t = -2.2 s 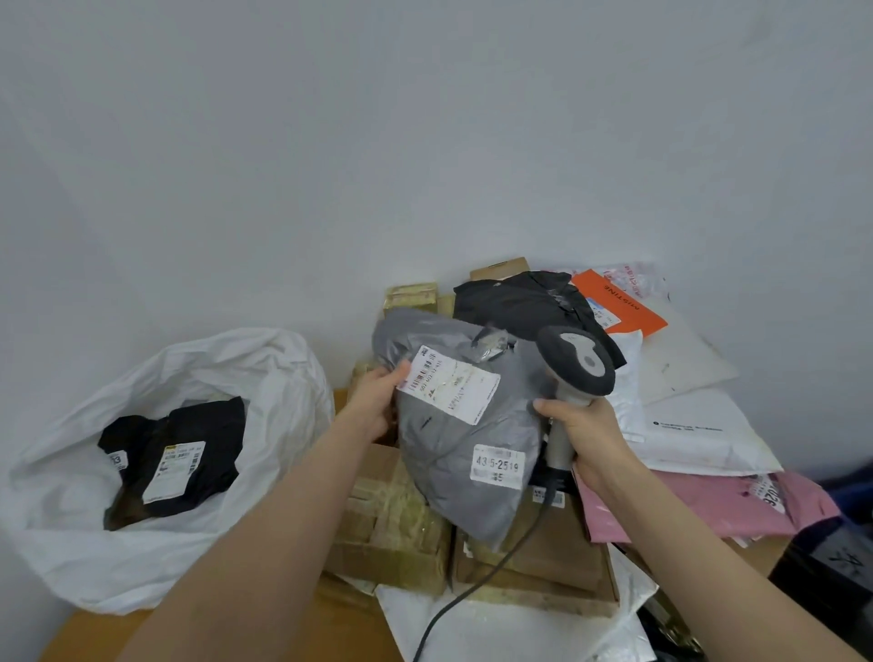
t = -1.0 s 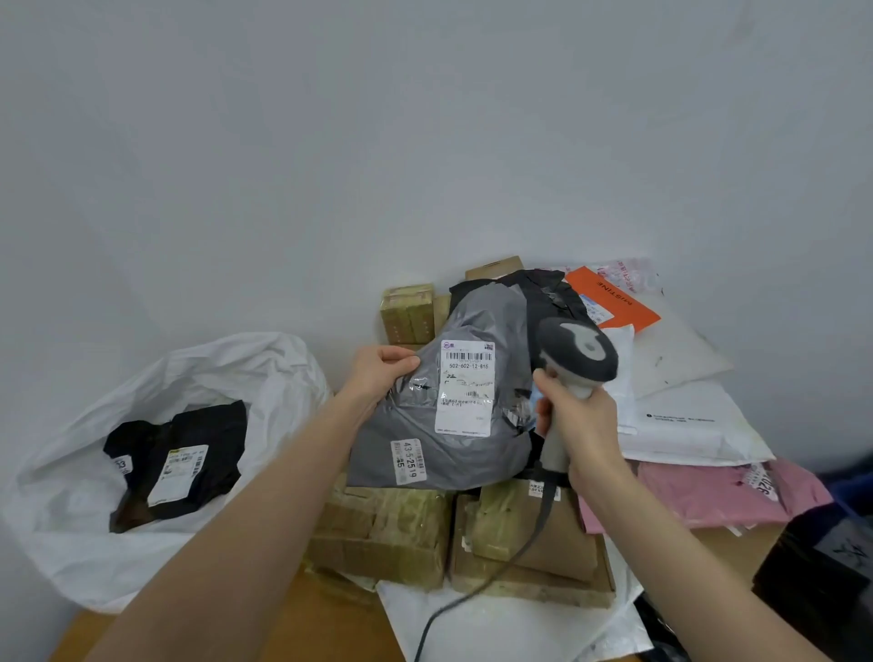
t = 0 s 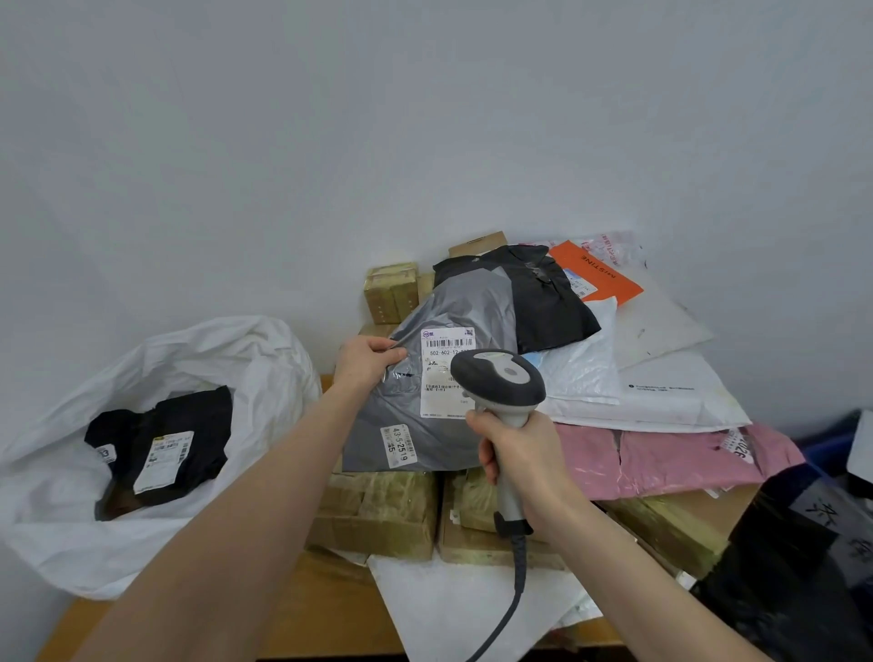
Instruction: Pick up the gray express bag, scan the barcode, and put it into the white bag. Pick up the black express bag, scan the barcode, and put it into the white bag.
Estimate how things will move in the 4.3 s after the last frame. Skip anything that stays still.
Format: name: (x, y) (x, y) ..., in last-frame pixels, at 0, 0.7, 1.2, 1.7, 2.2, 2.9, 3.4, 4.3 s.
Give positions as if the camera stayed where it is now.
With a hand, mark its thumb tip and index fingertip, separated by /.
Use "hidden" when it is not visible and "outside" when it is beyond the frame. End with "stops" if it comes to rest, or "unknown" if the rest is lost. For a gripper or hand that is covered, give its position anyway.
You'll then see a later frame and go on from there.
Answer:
gray and black barcode scanner: (501, 401) (347, 369) (190, 376) (202, 379) (228, 385) (385, 450) (580, 372) (662, 246)
gray express bag: (434, 378) (234, 346) (136, 403) (160, 421) (149, 426) (157, 437) stops
black express bag: (537, 296) (537, 296) (537, 296) (537, 296) (537, 296) (537, 296) (537, 296) (467, 222)
left hand: (407, 353)/(398, 346) (177, 331)/(168, 327) (103, 382)/(106, 380) (202, 438)/(204, 402) (211, 413)/(202, 402) (349, 403)/(330, 380) (509, 364)/(489, 328) (492, 186)/(496, 204)
right hand: (467, 416)/(480, 443) (309, 378)/(317, 393) (167, 385)/(169, 391) (183, 386)/(181, 393) (207, 392)/(210, 395) (352, 453)/(359, 462) (546, 375)/(549, 386) (625, 250)/(632, 253)

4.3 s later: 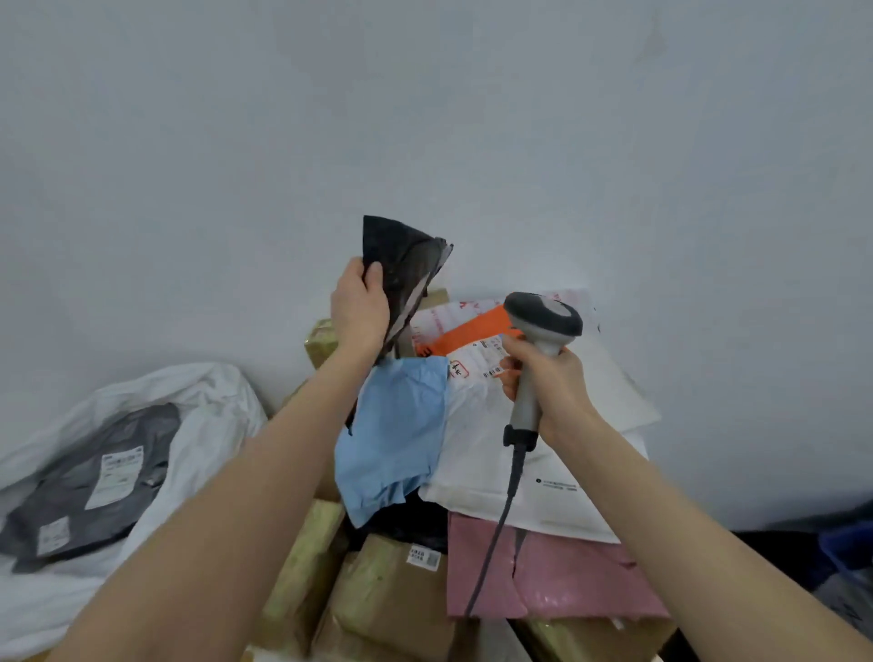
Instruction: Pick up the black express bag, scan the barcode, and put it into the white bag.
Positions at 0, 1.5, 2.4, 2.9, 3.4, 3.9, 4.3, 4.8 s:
gray and black barcode scanner: (540, 337) (446, 438) (432, 470) (412, 488) (418, 480) (314, 512) (178, 588) (123, 450)
black express bag: (400, 280) (415, 405) (413, 409) (415, 410) (412, 413) (333, 432) (220, 483) (122, 419)
left hand: (369, 264)/(376, 282) (356, 388)/(357, 388) (350, 392)/(352, 392) (346, 396)/(348, 392) (340, 398)/(343, 397) (245, 442)/(251, 434) (87, 512)/(92, 508) outside
right hand: (501, 339)/(509, 343) (413, 447)/(424, 467) (403, 487)/(412, 509) (378, 498)/(388, 513) (385, 489)/(388, 506) (275, 510)/(275, 527) (128, 592)/(128, 614) (93, 455)/(93, 467)

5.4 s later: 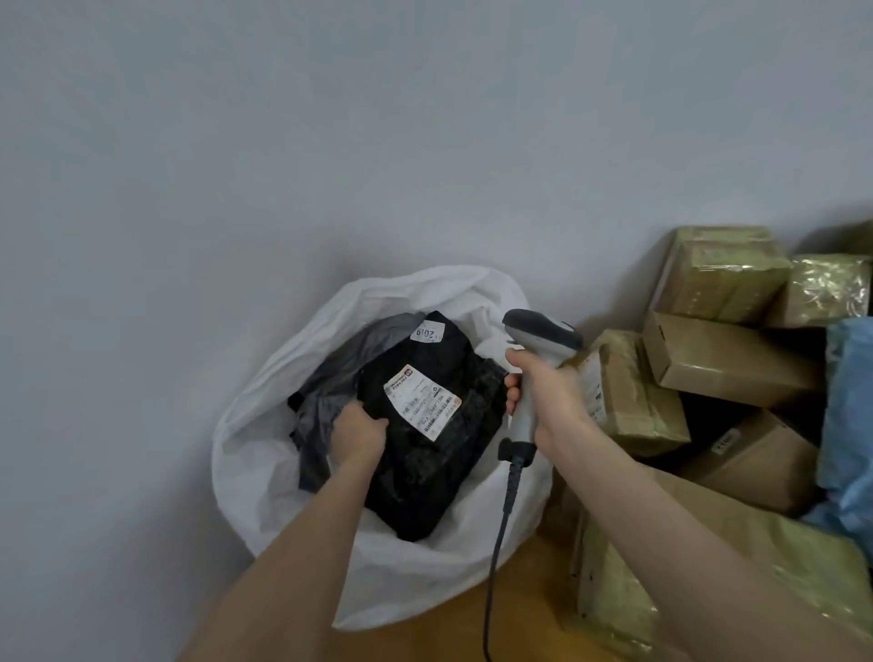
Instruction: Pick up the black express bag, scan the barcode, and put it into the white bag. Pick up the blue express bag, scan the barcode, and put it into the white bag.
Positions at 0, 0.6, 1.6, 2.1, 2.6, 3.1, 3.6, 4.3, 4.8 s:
gray and black barcode scanner: (539, 355) (554, 362) (604, 369) (605, 372) (595, 371) (591, 377) (569, 406) outside outside
black express bag: (426, 416) (407, 405) (420, 424) (441, 420) (422, 403) (424, 405) (422, 415) stops
left hand: (383, 421)/(367, 414) (468, 412)/(448, 352) (479, 437)/(471, 389) (439, 401)/(421, 351) (413, 436)/(410, 384) (423, 441)/(419, 394) (443, 419)/(433, 363) (704, 555)/(677, 468) outside
right hand: (503, 357)/(506, 364) (505, 377)/(552, 378) (573, 389)/(594, 378) (571, 392)/(595, 382) (565, 391)/(583, 383) (552, 386)/(578, 381) (530, 409)/(540, 419) outside outside

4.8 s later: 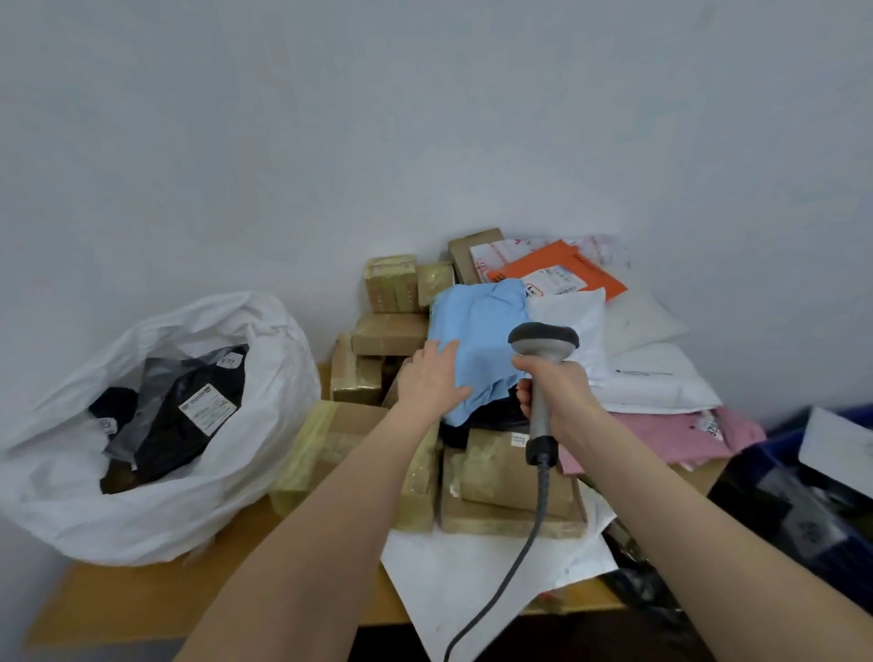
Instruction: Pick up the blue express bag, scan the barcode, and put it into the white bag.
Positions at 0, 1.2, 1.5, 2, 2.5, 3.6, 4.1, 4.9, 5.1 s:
gray and black barcode scanner: (543, 359) (571, 308) (578, 316) (582, 340) (544, 388) (445, 410) (338, 379) (228, 334) (237, 340)
light blue express bag: (477, 341) (448, 313) (465, 324) (458, 364) (448, 374) (376, 391) (245, 407) (220, 391) (224, 400)
left hand: (469, 385)/(453, 336) (432, 315)/(443, 305) (416, 301)/(437, 308) (435, 343)/(427, 347) (429, 356)/(422, 358) (346, 388)/(339, 391) (192, 409)/(188, 413) (178, 386)/(178, 392) (184, 403)/(157, 390)
right hand: (510, 363)/(519, 372) (533, 314)/(542, 310) (545, 343)/(561, 319) (550, 355)/(563, 342) (516, 405)/(516, 413) (410, 413)/(417, 427) (301, 384)/(309, 392) (212, 341)/(209, 344) (220, 346)/(219, 350)

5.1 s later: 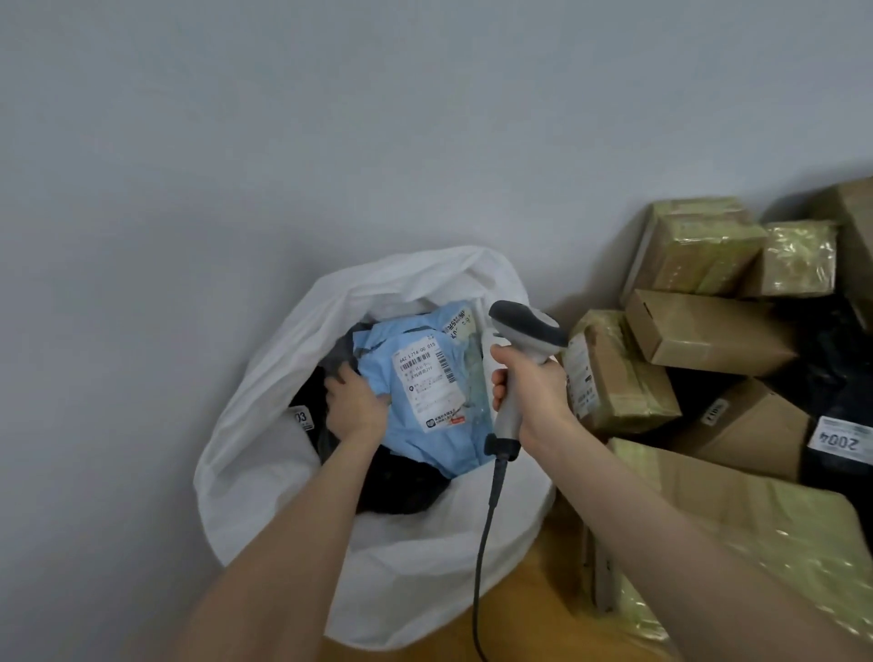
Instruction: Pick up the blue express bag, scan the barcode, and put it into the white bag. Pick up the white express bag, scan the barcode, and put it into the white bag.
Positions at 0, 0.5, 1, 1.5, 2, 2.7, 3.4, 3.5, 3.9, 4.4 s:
gray and black barcode scanner: (522, 348) (557, 370) (703, 463) outside outside outside outside outside outside outside
left hand: (386, 398)/(348, 374) (454, 417)/(451, 375) (490, 409)/(496, 382) (871, 507)/(822, 531) outside outside outside outside outside outside
right hand: (489, 351)/(495, 362) (522, 372)/(528, 382) (650, 467)/(648, 473) outside outside outside outside outside outside outside

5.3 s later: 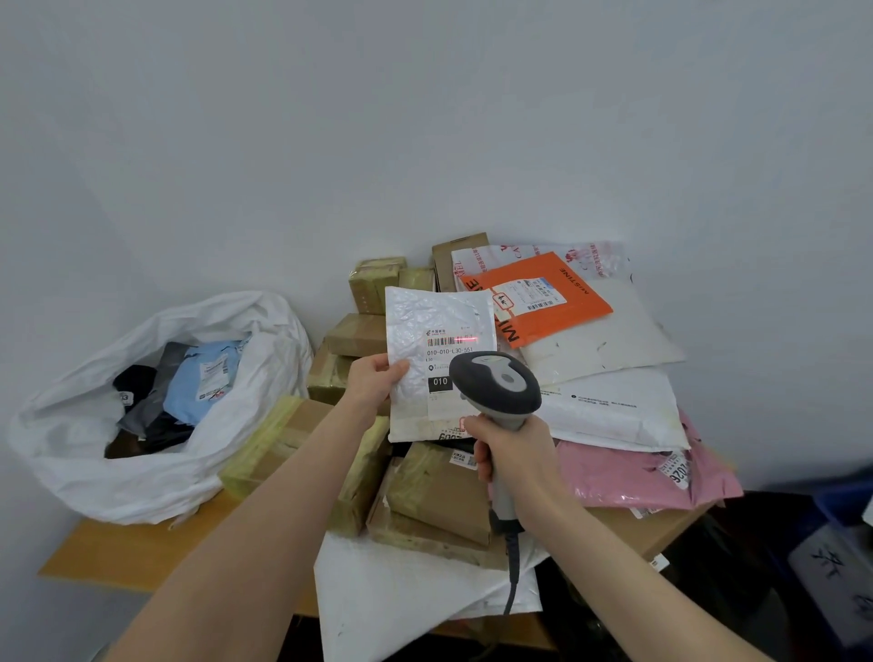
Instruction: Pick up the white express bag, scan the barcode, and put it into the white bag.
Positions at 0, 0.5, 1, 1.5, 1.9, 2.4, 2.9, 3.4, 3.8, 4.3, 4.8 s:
gray and black barcode scanner: (498, 404) (500, 408) (497, 408) (501, 412) (495, 408) (436, 420) (299, 448) (205, 348) (197, 338) (208, 356) (219, 378)
small white express bag: (439, 363) (437, 366) (437, 370) (438, 370) (437, 368) (392, 380) (236, 440) (118, 344) (163, 381) (170, 397) (142, 393)
left hand: (406, 361)/(407, 360) (403, 363)/(403, 363) (401, 366)/(404, 368) (402, 365)/(405, 366) (402, 364)/(405, 367) (363, 381)/(368, 379) (201, 446)/(209, 442) (96, 350)/(87, 362) (142, 374)/(143, 370) (189, 425)/(194, 388) (214, 378)/(213, 356)
right hand: (465, 424)/(476, 446) (468, 430)/(481, 453) (464, 425)/(470, 441) (466, 436)/(480, 456) (462, 430)/(476, 452) (399, 426)/(403, 430) (254, 457)/(255, 462) (177, 355)/(180, 358) (180, 345)/(176, 346) (191, 359)/(189, 363) (196, 381)/(195, 385)

